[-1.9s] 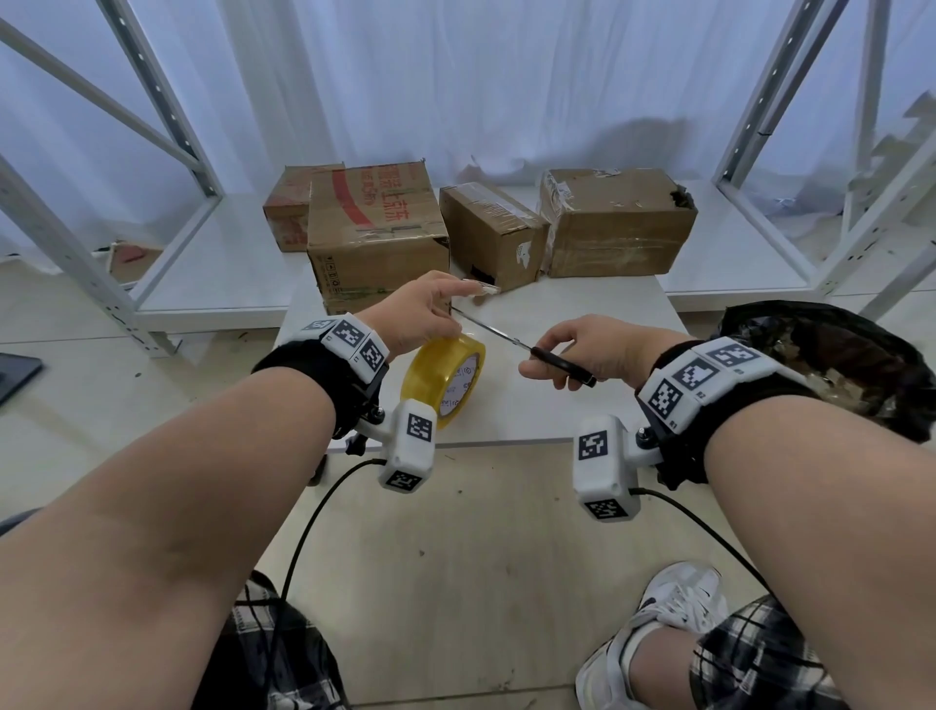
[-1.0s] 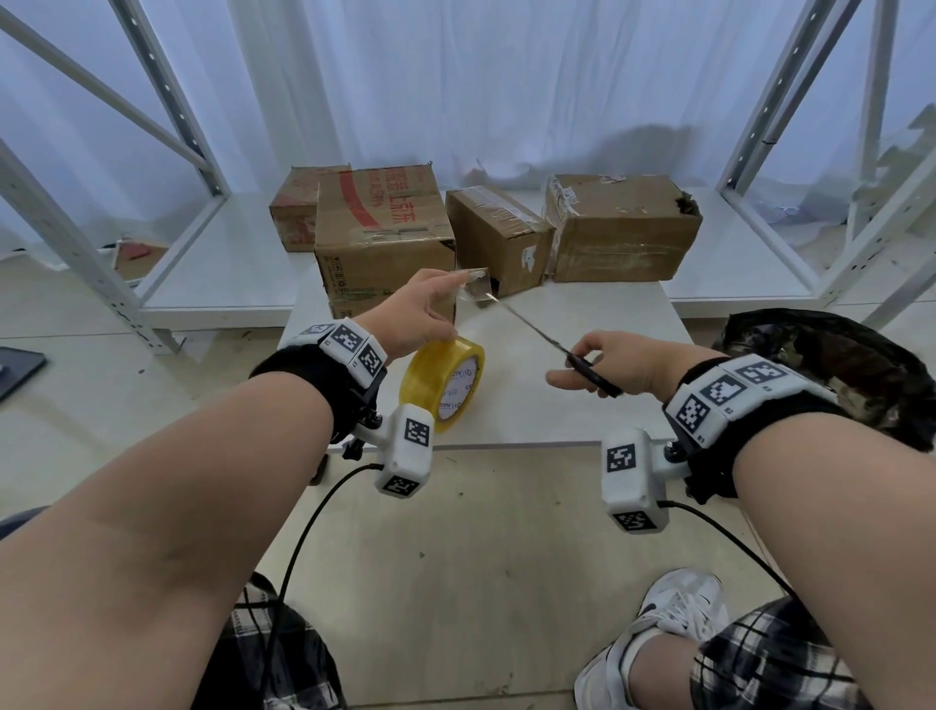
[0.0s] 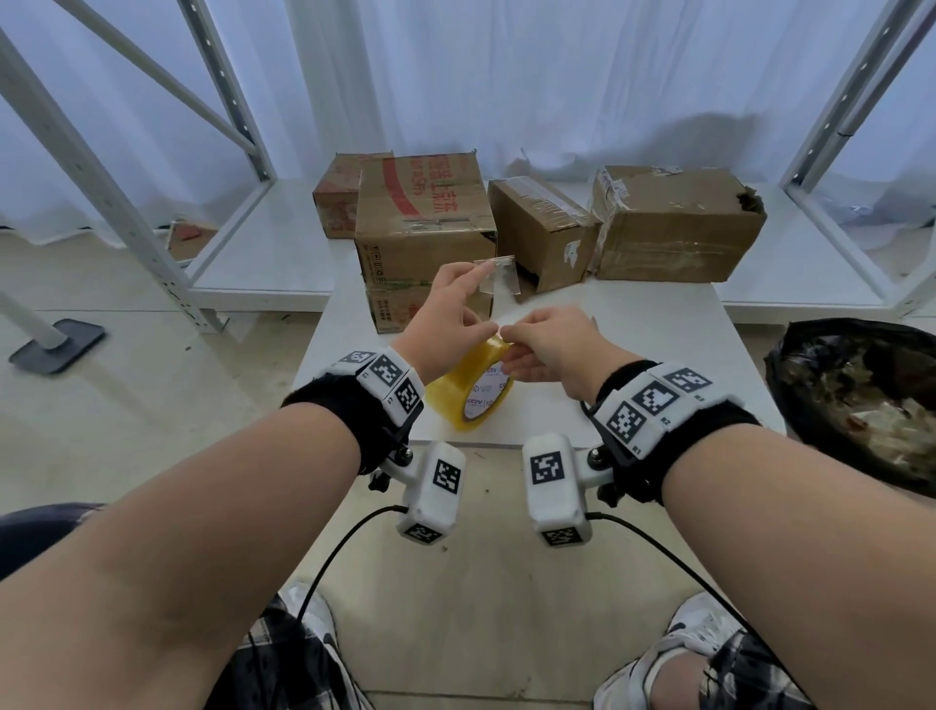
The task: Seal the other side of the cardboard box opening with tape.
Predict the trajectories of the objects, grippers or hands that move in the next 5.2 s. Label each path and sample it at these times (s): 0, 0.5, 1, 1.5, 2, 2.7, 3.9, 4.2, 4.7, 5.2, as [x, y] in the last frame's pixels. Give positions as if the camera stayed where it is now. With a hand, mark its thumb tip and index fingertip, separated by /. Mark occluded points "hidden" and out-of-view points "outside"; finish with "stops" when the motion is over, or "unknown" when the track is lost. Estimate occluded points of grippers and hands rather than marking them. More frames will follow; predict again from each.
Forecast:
black-handled scissors: [604, 385] [619, 389] [633, 393] stops
yellow tape roll: [471, 384] [475, 349] [463, 339] [466, 335] [461, 333] [468, 349] [555, 356] stops
strip of clear tape: [502, 277] [482, 263] [470, 267] [480, 277] [451, 263] [444, 251] [459, 229] [469, 233] [470, 239] [471, 246]
left hand: [497, 326]/[494, 262] [486, 317]/[479, 250] [464, 313]/[468, 255] [469, 324]/[476, 267] [445, 293]/[452, 254] [438, 273]/[441, 246] [454, 237]/[459, 217] [459, 249]/[470, 218] [469, 263]/[478, 229] [465, 277]/[476, 242]
right hand: [502, 330]/[505, 337] [498, 310]/[498, 319] [478, 297]/[486, 295] [473, 313]/[481, 314] [470, 310]/[487, 289] [474, 370]/[468, 324] [463, 221]/[466, 209] [473, 215]/[482, 203] [472, 224]/[481, 219] [467, 240]/[481, 219]

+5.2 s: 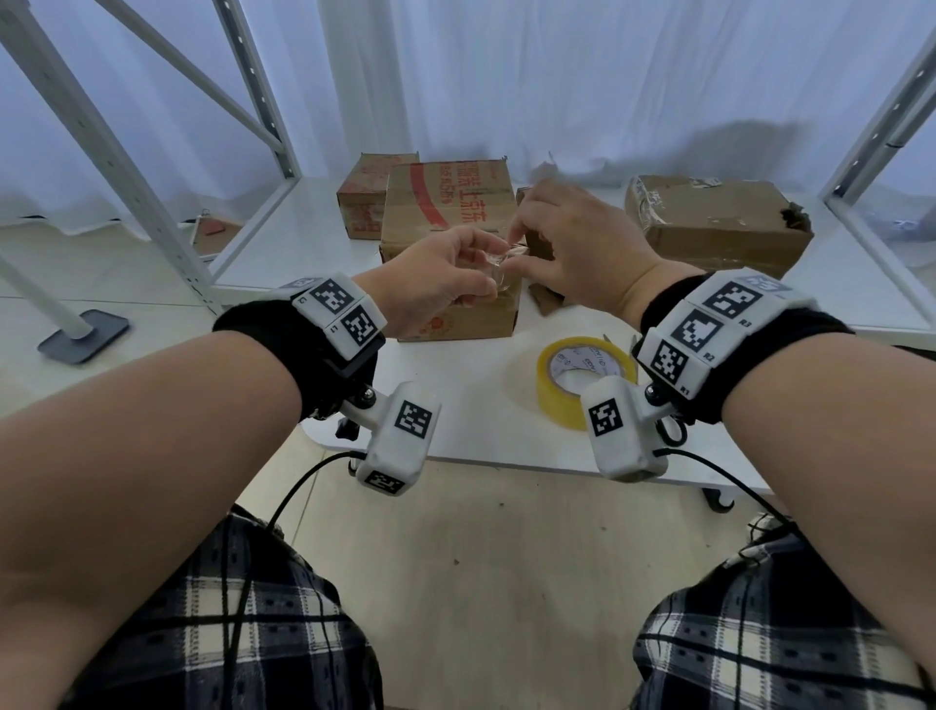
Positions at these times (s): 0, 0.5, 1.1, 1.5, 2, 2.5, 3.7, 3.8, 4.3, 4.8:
left hand: [494, 295]/[506, 258] [498, 299]/[513, 257] [488, 320]/[502, 272] [498, 323]/[511, 263] [505, 329]/[522, 239] [494, 222]/[500, 224] [506, 241]/[501, 255] [508, 242]/[507, 241] [496, 240]/[486, 249] [490, 223]/[481, 247]
right hand: [499, 257]/[514, 236] [510, 241]/[522, 241] [490, 274]/[516, 252] [499, 274]/[506, 258] [514, 230]/[518, 234] [526, 287]/[519, 267] [504, 261]/[516, 262] [505, 253]/[518, 257] [505, 284]/[513, 269] [507, 242]/[518, 269]

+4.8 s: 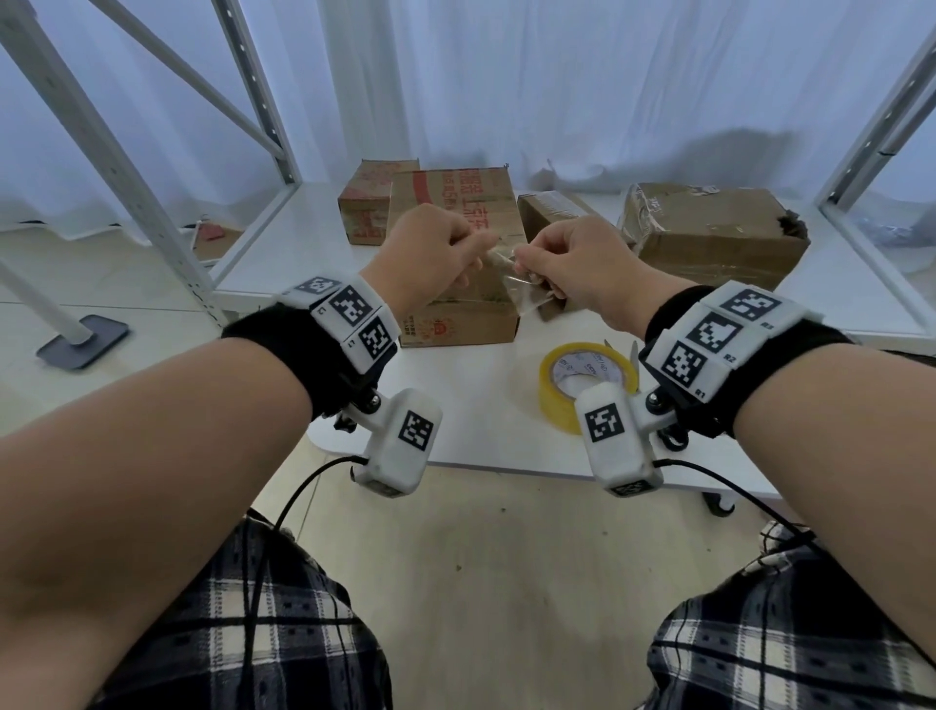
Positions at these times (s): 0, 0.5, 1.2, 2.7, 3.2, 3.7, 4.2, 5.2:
strip of clear tape: [516, 277] [522, 306] [519, 310] [510, 293] [508, 271] [504, 270] [494, 229] [477, 237]
left hand: [495, 231]/[485, 254] [506, 267]/[496, 259] [498, 264]/[492, 268] [510, 282]/[494, 280] [496, 248]/[492, 255] [490, 242]/[480, 239] [468, 231]/[464, 238] [466, 236]/[472, 264]
right hand: [511, 249]/[522, 276] [502, 276]/[508, 294] [504, 275]/[505, 290] [501, 276]/[511, 293] [514, 258]/[522, 276] [516, 273]/[535, 252] [523, 209]/[526, 220] [473, 211]/[475, 212]

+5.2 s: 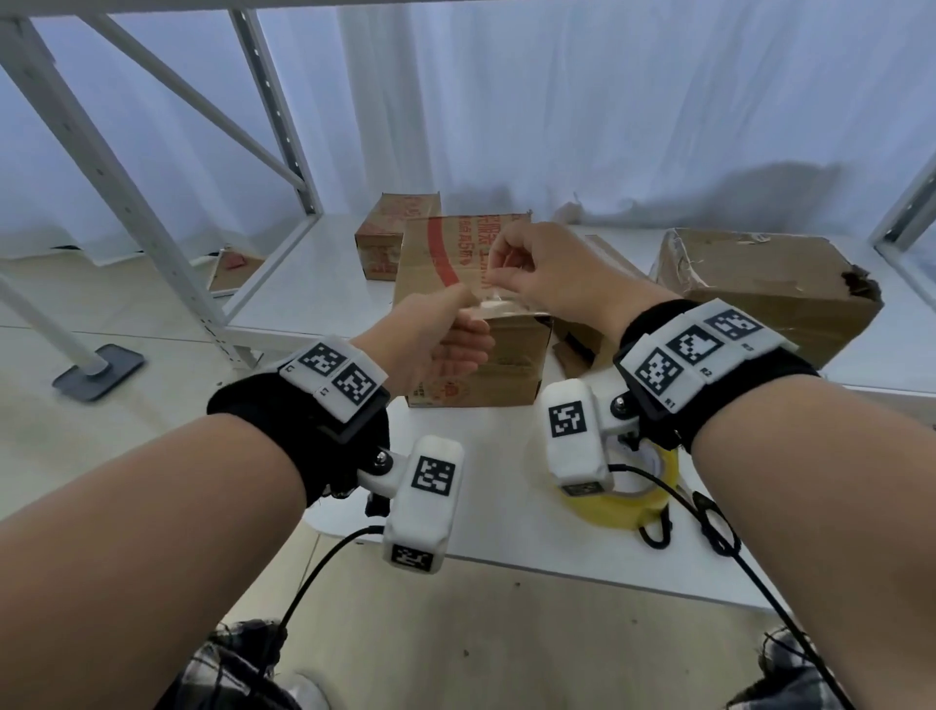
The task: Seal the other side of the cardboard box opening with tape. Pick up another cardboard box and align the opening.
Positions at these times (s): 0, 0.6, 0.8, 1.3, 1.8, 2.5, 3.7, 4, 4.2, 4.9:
cardboard box with red print: [472, 309] [472, 309] [472, 309] [472, 309] [472, 309] [472, 309] [471, 306] [443, 316] [422, 321] [441, 266]
left hand: [481, 299]/[487, 330] [480, 350]/[484, 342] [470, 332]/[484, 339] [494, 345]/[491, 346] [503, 324]/[499, 341] [501, 336]/[494, 362] [480, 338]/[472, 276] [435, 297]/[394, 277] [465, 320]/[412, 272] [372, 255]/[397, 245]
right hand: [489, 272]/[491, 273] [488, 262]/[494, 261] [484, 274]/[491, 270] [487, 274]/[495, 270] [490, 277]/[498, 273] [500, 321]/[481, 282] [536, 327]/[530, 280] [489, 347]/[478, 301] [502, 290]/[493, 257] [481, 284]/[477, 258]

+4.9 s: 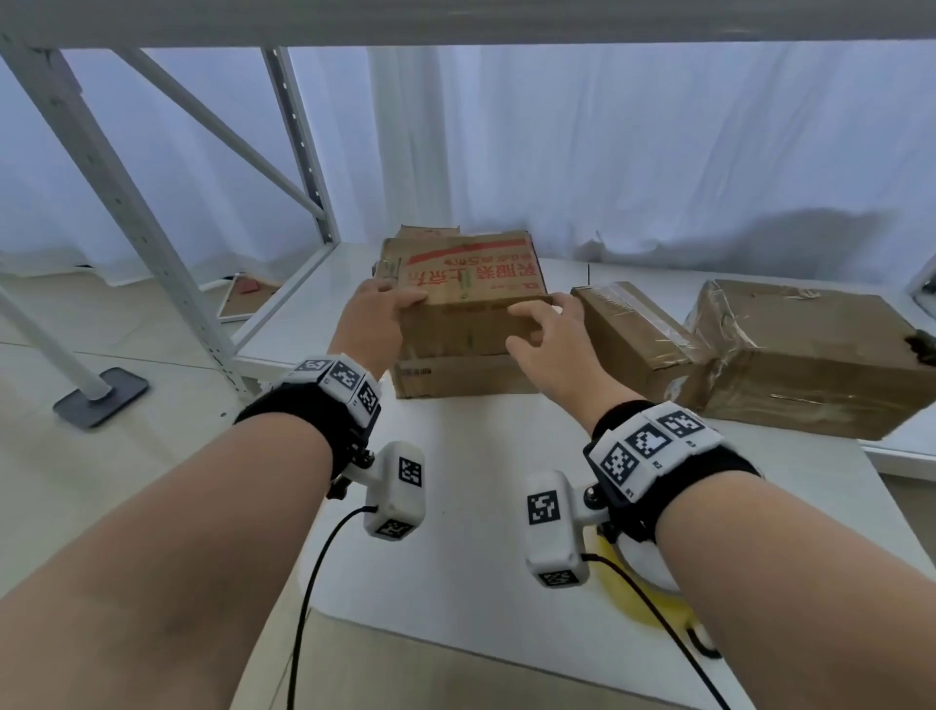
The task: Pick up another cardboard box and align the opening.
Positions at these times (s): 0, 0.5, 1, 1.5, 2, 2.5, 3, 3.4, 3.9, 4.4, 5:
small plain cardboard box: [639, 348] [639, 348] [638, 356] [618, 367] [660, 390] [641, 396] [637, 407] [635, 398] stops
left hand: [393, 301]/[420, 289] [474, 291]/[459, 264] [617, 379]/[603, 351] [589, 385]/[575, 357] [621, 365]/[577, 348] [611, 393]/[580, 345] [651, 445]/[633, 344] [648, 446]/[639, 335] [675, 434]/[637, 331] [668, 409]/[654, 379] [664, 421]/[648, 417]
right hand: [509, 335]/[505, 307] [592, 329]/[599, 309] [652, 376]/[689, 329] [622, 388]/[656, 346] [751, 340]/[762, 361] [683, 390]/[683, 406] [681, 441]/[679, 433] [693, 437]/[690, 432] [695, 417]/[715, 420] stops

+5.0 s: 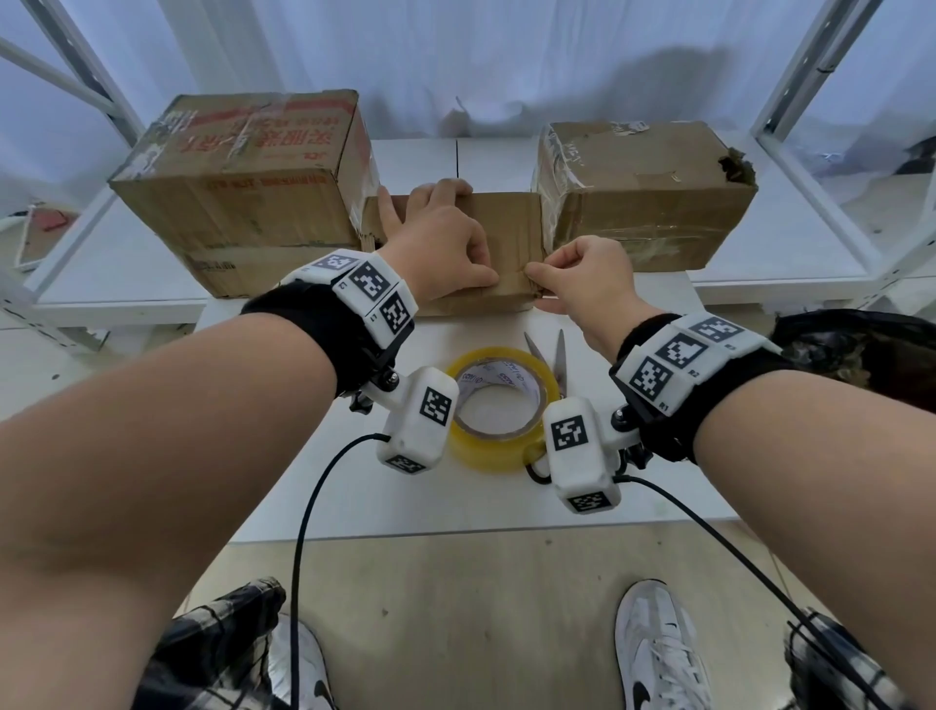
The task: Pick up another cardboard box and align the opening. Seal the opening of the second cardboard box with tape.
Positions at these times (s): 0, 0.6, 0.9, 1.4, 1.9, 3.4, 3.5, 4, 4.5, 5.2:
yellow tape roll: [499, 405] [499, 405] [499, 405] [499, 405] [499, 405] [477, 410] [476, 407] [488, 401] [473, 422] [454, 403]
small plain cardboard box: [456, 252] [452, 253] [452, 253] [449, 256] [448, 254] [448, 279] stops
left hand: [495, 278]/[481, 278] [497, 283]/[476, 281] [481, 304]/[471, 274] [495, 291]/[477, 238] [480, 265]/[448, 212] [467, 444]/[458, 444] [469, 451]/[463, 442] [502, 423]/[491, 415] [480, 363]/[488, 384] [430, 335]/[436, 358]
right hand: [527, 265]/[545, 267] [521, 276]/[534, 268] [516, 296]/[530, 273] [506, 274]/[536, 242] [527, 256]/[531, 236] [545, 429]/[530, 373] [530, 435]/[519, 375] [523, 423]/[517, 373] [458, 446]/[482, 351] [458, 409]/[461, 408]

